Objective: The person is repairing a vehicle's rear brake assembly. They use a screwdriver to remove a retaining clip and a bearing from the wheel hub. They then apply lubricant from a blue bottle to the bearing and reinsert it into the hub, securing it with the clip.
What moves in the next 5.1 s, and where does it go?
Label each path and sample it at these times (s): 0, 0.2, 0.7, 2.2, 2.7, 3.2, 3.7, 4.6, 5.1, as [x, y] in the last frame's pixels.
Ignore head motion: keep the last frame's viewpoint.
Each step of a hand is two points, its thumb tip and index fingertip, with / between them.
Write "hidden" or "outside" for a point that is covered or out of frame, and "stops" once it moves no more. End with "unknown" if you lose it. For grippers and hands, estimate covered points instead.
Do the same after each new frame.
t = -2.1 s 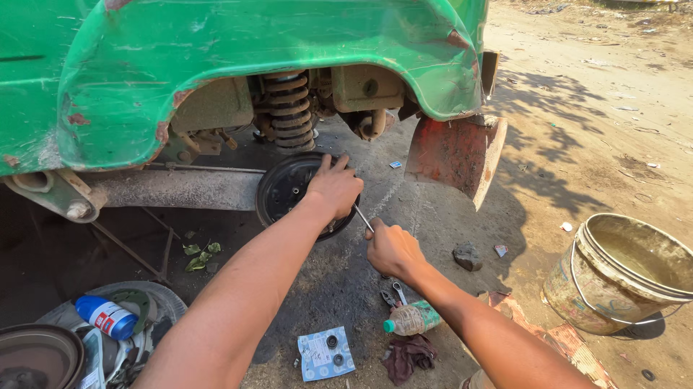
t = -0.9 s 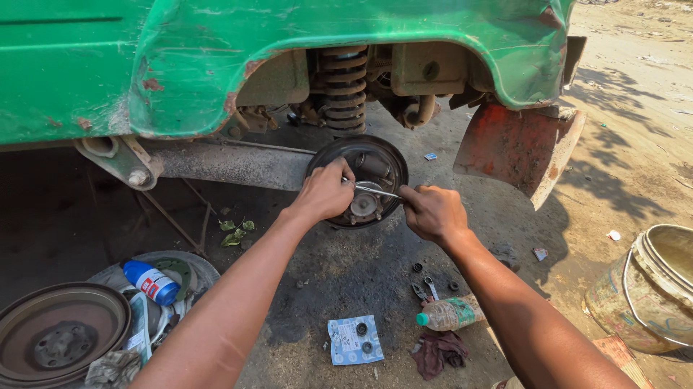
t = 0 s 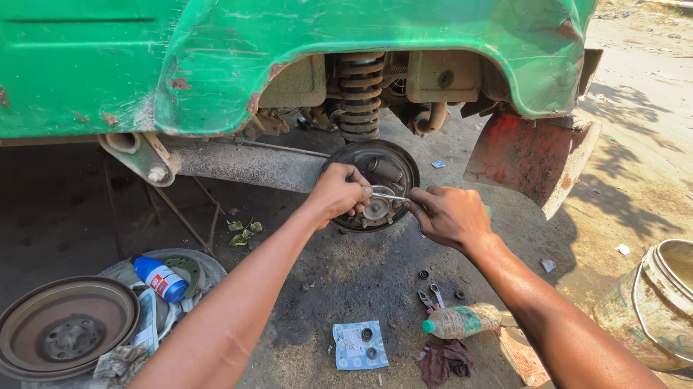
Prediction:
green-handled screwdriver: [407, 200] [411, 198] [413, 191] [388, 342] [381, 340] [380, 341] [374, 333] [401, 271] [411, 279]
small metal brake piston: [361, 191] [361, 193] [302, 189] hidden hidden hidden hidden [363, 263] [368, 272]
black rubber seal ring: [371, 352] [371, 352] [371, 352] [371, 352] [379, 346] [372, 352] [374, 331] [380, 283] [396, 294]
left hand: [367, 188]/[366, 190] [368, 181]/[368, 187] [319, 193]/[310, 195] [358, 289]/[345, 289] [355, 297]/[341, 297] [357, 298]/[341, 300] [355, 302]/[337, 307] [375, 265]/[373, 268] [387, 288]/[375, 278]
right hand: [406, 205]/[410, 197] [409, 203]/[416, 201] [413, 196]/[420, 196] [369, 364]/[387, 357] [373, 362]/[382, 357] [371, 360]/[381, 360] [368, 357]/[378, 350] [382, 287]/[387, 283] [398, 293]/[393, 290]

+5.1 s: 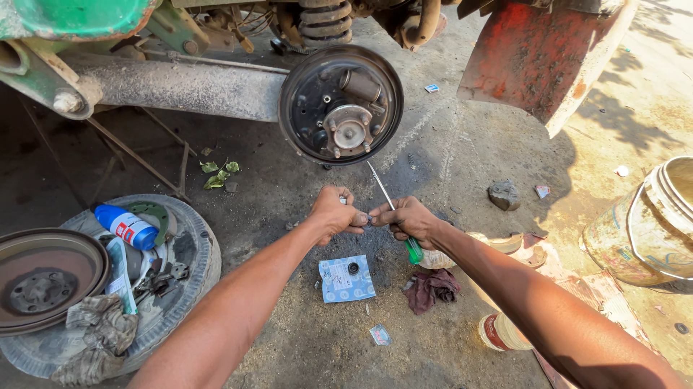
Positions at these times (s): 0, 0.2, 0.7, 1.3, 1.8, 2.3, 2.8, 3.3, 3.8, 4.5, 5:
green-handled screwdriver: [391, 206] [390, 207] [388, 204] [377, 203] [360, 205] [369, 204] [377, 202] [376, 206] [360, 216] [352, 209] [354, 207]
small metal brake piston: [343, 201] [344, 201] [348, 202] [342, 195] [328, 195] [335, 203] [338, 213] [343, 219] [336, 231] [324, 237] [325, 228]
black rubber seal ring: [369, 219] [370, 222] [372, 217] [361, 211] [348, 213] [352, 214] [364, 212] [346, 217] [337, 228] [326, 233] [329, 219]
left hand: [365, 216]/[351, 207] [365, 220]/[350, 210] [366, 223]/[352, 212] [350, 207]/[346, 203] [344, 203]/[329, 198] [344, 213]/[340, 208] [353, 219]/[350, 219] [357, 225]/[355, 222] [346, 242]/[348, 239] [335, 227]/[331, 239] [322, 199]/[331, 233]
right hand: [377, 222]/[372, 218] [376, 225]/[372, 220] [371, 220]/[377, 213] [361, 210]/[367, 209] [346, 213]/[349, 209] [354, 212]/[357, 211] [367, 208]/[363, 211] [359, 215]/[356, 214] [341, 228]/[342, 226] [336, 221]/[338, 216] [335, 217]/[334, 209]

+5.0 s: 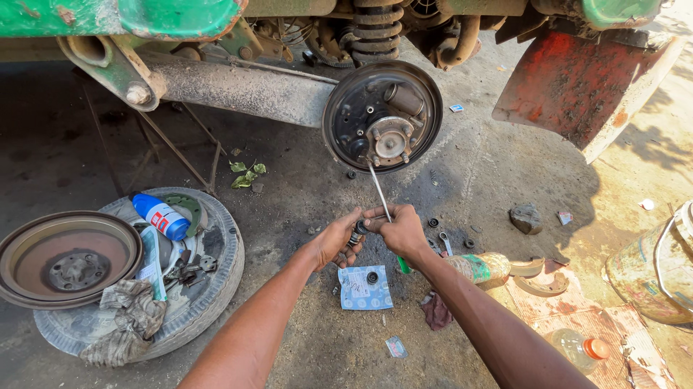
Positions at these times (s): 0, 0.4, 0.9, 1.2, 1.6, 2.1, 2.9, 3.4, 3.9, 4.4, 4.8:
green-handled screwdriver: [388, 217] [389, 219] [385, 219] [385, 222] [380, 242] [375, 245] [376, 250] [372, 247] [374, 242] [386, 225] [399, 219]
small metal brake piston: [356, 234] [356, 236] [352, 240] [352, 226] [335, 218] [339, 219] [341, 222] [340, 215] [340, 215] [354, 224] [364, 233]
black rubber seal ring: [362, 227] [359, 230] [353, 238] [346, 228] [337, 215] [342, 216] [343, 220] [342, 212] [342, 211] [357, 221] [369, 230]
left hand: [357, 206]/[361, 240] [361, 219]/[360, 244] [356, 229]/[356, 244] [353, 225]/[345, 217] [336, 221]/[331, 220] [341, 221]/[334, 217] [343, 225]/[340, 230] [340, 213]/[336, 216] [338, 215]/[336, 216] [354, 225]/[355, 224] [368, 222]/[366, 231]
right hand: [368, 225]/[367, 217] [366, 225]/[367, 218] [361, 229]/[366, 223] [363, 225]/[365, 222] [370, 241]/[372, 245] [364, 245]/[368, 239] [367, 248]/[361, 255] [360, 243]/[358, 247] [361, 241]/[364, 248] [364, 231]/[365, 221] [376, 223]/[375, 219]

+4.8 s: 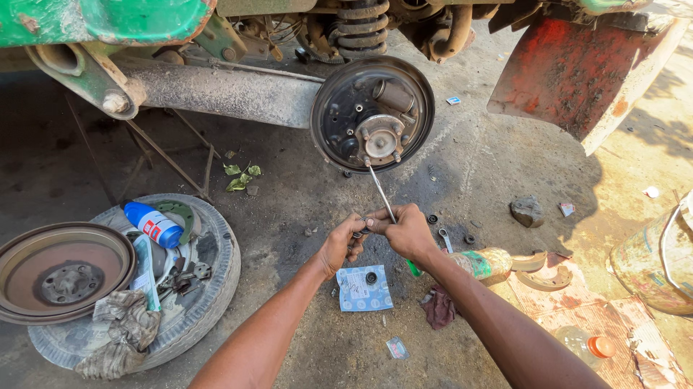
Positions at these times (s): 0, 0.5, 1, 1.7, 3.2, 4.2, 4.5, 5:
green-handled screwdriver: [393, 218] [392, 219] [392, 218] [386, 219] [378, 234] [390, 217] [407, 206] [370, 213]
small metal brake piston: [358, 233] [359, 232] [358, 225] [341, 218] hidden [337, 234] [325, 236] [341, 228]
black rubber seal ring: [363, 230] [363, 230] [360, 223] [342, 215] hidden [339, 234] [327, 234] [346, 225]
left hand: [361, 222]/[360, 231] [363, 222]/[362, 232] [358, 224]/[361, 231] [339, 220]/[341, 225] [340, 208]/[333, 223] [343, 217]/[337, 244] [331, 221]/[325, 243] [344, 210]/[347, 228]
right hand: [370, 223]/[369, 219] [369, 224]/[367, 223] [365, 222]/[372, 230] [377, 214]/[375, 230] [367, 233]/[368, 254] [371, 226]/[394, 222] [380, 214]/[395, 213] [352, 224]/[352, 216]

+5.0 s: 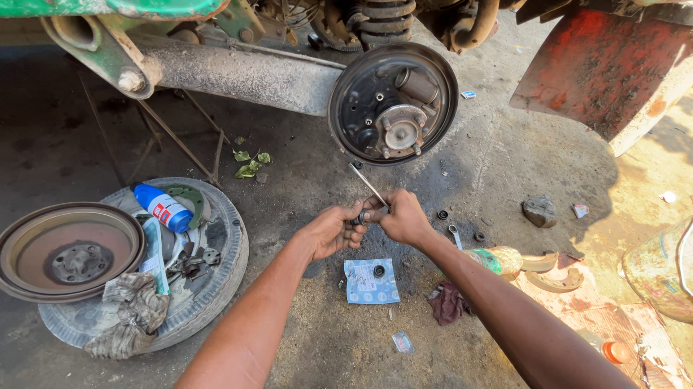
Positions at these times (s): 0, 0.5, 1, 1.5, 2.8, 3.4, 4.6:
green-handled screwdriver: [387, 206] [391, 201] [379, 208] [381, 214] [325, 206] [335, 208] [393, 223]
small metal brake piston: [356, 219] [368, 209] [349, 217] [351, 216] [302, 212] [314, 213] [384, 238]
black rubber seal ring: [362, 217] [374, 212] [354, 216] [357, 218] [298, 215] [309, 216] hidden
blue lubricant bottle: [163, 207] [163, 207] [163, 207] [163, 207] [162, 204] [163, 196] [366, 237]
left hand: [360, 201]/[363, 220] [368, 204]/[370, 209] [354, 201]/[355, 214] [355, 210]/[355, 210] [179, 192]/[139, 194] [181, 192]/[129, 196] [363, 250]/[361, 216]
right hand: [368, 217]/[368, 208] [378, 211]/[370, 209] [362, 216]/[363, 209] [362, 216]/[358, 221] [311, 215]/[303, 208] [324, 216]/[315, 212] [368, 224]/[385, 217]

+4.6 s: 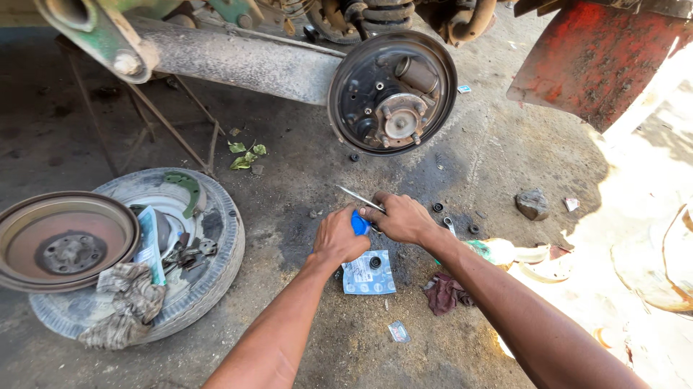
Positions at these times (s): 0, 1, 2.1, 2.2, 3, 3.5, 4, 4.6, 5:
green-handled screwdriver: [384, 212] [383, 221] [391, 278] [393, 272] [372, 272] [373, 241] [326, 219] [291, 189] [288, 183]
small metal brake piston: [376, 226] [368, 220] [375, 279] [378, 276] [363, 275] [372, 278] stops
blue lubricant bottle: [358, 225] [287, 241] [294, 237] [293, 236] [294, 234] [295, 233] [297, 235] [290, 231] [291, 229]
left hand: [355, 239]/[352, 206] [306, 253]/[289, 234] [303, 250]/[290, 228] [303, 250]/[292, 233] [303, 249]/[295, 235] [305, 249]/[297, 234] [300, 246]/[289, 222] [297, 244]/[293, 227] [297, 244]/[295, 229]
right hand: [360, 213]/[376, 206] [363, 227]/[372, 214] [371, 269]/[383, 280] [372, 269]/[385, 281] [361, 284]/[363, 273] [374, 242]/[357, 230] [319, 205]/[316, 187] [293, 150]/[304, 171] [282, 150]/[295, 170]

